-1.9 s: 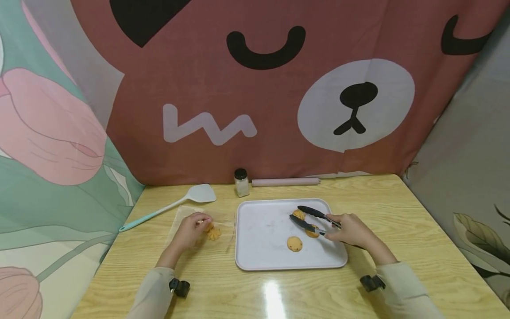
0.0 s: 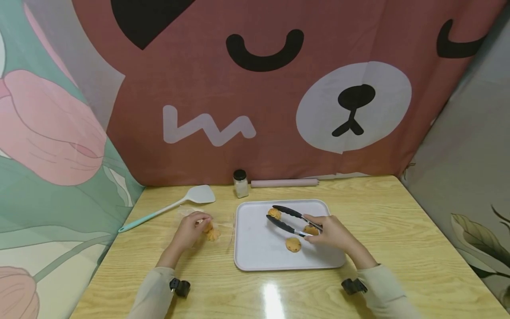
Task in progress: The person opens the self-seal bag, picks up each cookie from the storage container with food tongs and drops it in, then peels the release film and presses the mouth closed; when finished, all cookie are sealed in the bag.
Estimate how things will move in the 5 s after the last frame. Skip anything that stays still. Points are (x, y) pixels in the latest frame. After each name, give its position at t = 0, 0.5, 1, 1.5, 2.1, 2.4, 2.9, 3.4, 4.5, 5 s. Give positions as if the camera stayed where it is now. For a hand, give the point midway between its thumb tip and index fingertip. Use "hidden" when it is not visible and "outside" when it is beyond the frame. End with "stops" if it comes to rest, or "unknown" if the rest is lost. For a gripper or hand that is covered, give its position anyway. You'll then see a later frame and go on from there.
black-tipped metal food tongs: (303, 226) (280, 231) (262, 236) (252, 234) (244, 231) (240, 231) (239, 231) (244, 232) (281, 232) (296, 238)
round golden cookie: (274, 214) (251, 222) (232, 230) (224, 230) (216, 227) stops
right hand: (306, 228) (284, 234) (264, 237) (254, 235) (246, 231) (241, 232) (240, 231) (244, 232) (284, 235) (301, 240)

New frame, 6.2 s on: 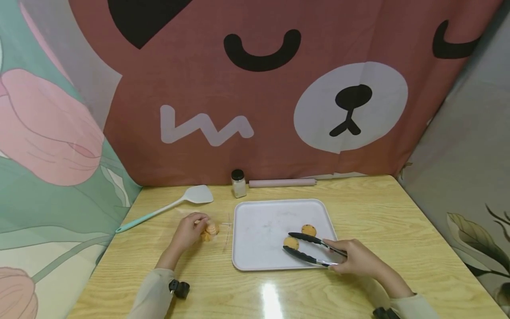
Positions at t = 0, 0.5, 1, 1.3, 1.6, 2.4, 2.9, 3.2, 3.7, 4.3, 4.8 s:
black-tipped metal food tongs: (323, 253) (323, 253) (322, 252) (316, 249) (306, 244) (273, 240) (258, 236) (252, 233) (252, 232) stops
round golden cookie: (291, 243) (292, 243) (290, 242) (284, 239) (274, 236) (242, 234) (227, 231) (224, 229) (223, 228) (223, 226) (219, 228)
right hand: (328, 256) (329, 256) (327, 255) (321, 252) (310, 248) (276, 241) (261, 237) (255, 234) stops

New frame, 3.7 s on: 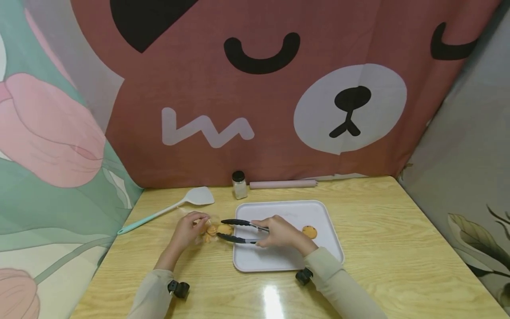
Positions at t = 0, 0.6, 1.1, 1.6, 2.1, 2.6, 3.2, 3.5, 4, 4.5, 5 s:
black-tipped metal food tongs: (253, 233) (251, 231) (249, 233) (242, 229) (240, 227) (241, 230) (257, 229) (270, 229) (294, 230) (314, 233) (330, 238)
round golden cookie: (224, 229) (224, 227) (220, 229) (215, 226) (213, 223) (213, 225) stops
right hand: (256, 234) (253, 232) (252, 234) (245, 230) (241, 227) (243, 230) (259, 230) (272, 229) (297, 231) (318, 235) (335, 239)

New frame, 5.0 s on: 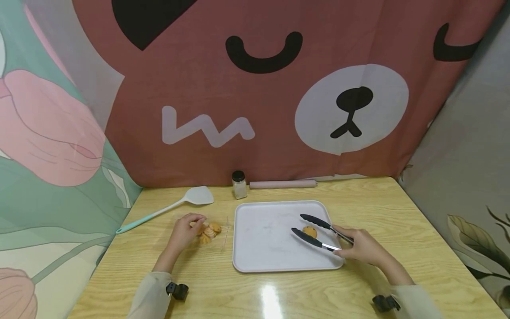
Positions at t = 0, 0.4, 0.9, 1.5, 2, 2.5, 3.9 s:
black-tipped metal food tongs: (330, 238) (336, 243) (340, 245) (340, 246) (340, 246) (334, 244) (270, 237)
round golden cookie: (310, 232) (310, 232) (310, 232) (310, 232) (309, 232) (302, 230) (238, 232)
right hand: (335, 240) (341, 244) (345, 247) (345, 248) (345, 248) (339, 247) (273, 238)

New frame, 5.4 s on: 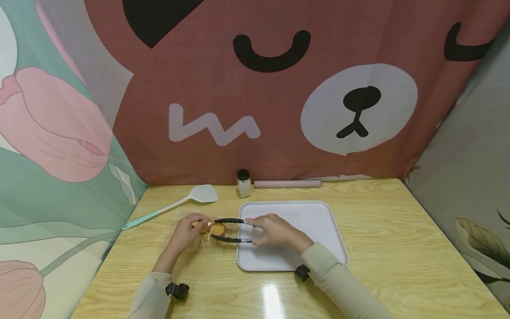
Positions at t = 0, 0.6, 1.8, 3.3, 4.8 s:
black-tipped metal food tongs: (249, 231) (250, 230) (244, 230) (273, 230) (346, 233)
right hand: (251, 233) (252, 231) (246, 230) (277, 232) (350, 234)

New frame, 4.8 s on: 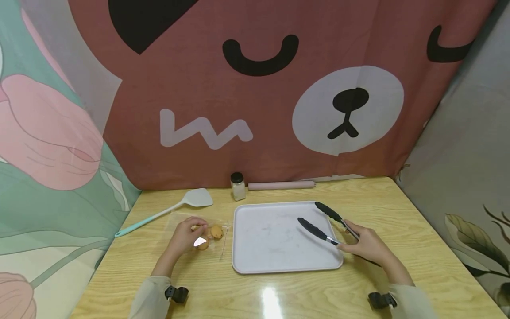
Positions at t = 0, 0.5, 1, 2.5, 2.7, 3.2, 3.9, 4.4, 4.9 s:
black-tipped metal food tongs: (339, 232) (355, 228) (362, 231) (360, 235) stops
left hand: (209, 227) (209, 227) (209, 227) (208, 226) (209, 224) (209, 224) (206, 222) (205, 222) (216, 207)
right hand: (343, 233) (361, 230) (365, 226) (341, 219) (310, 214) (246, 220) (227, 226) (224, 226) (219, 222)

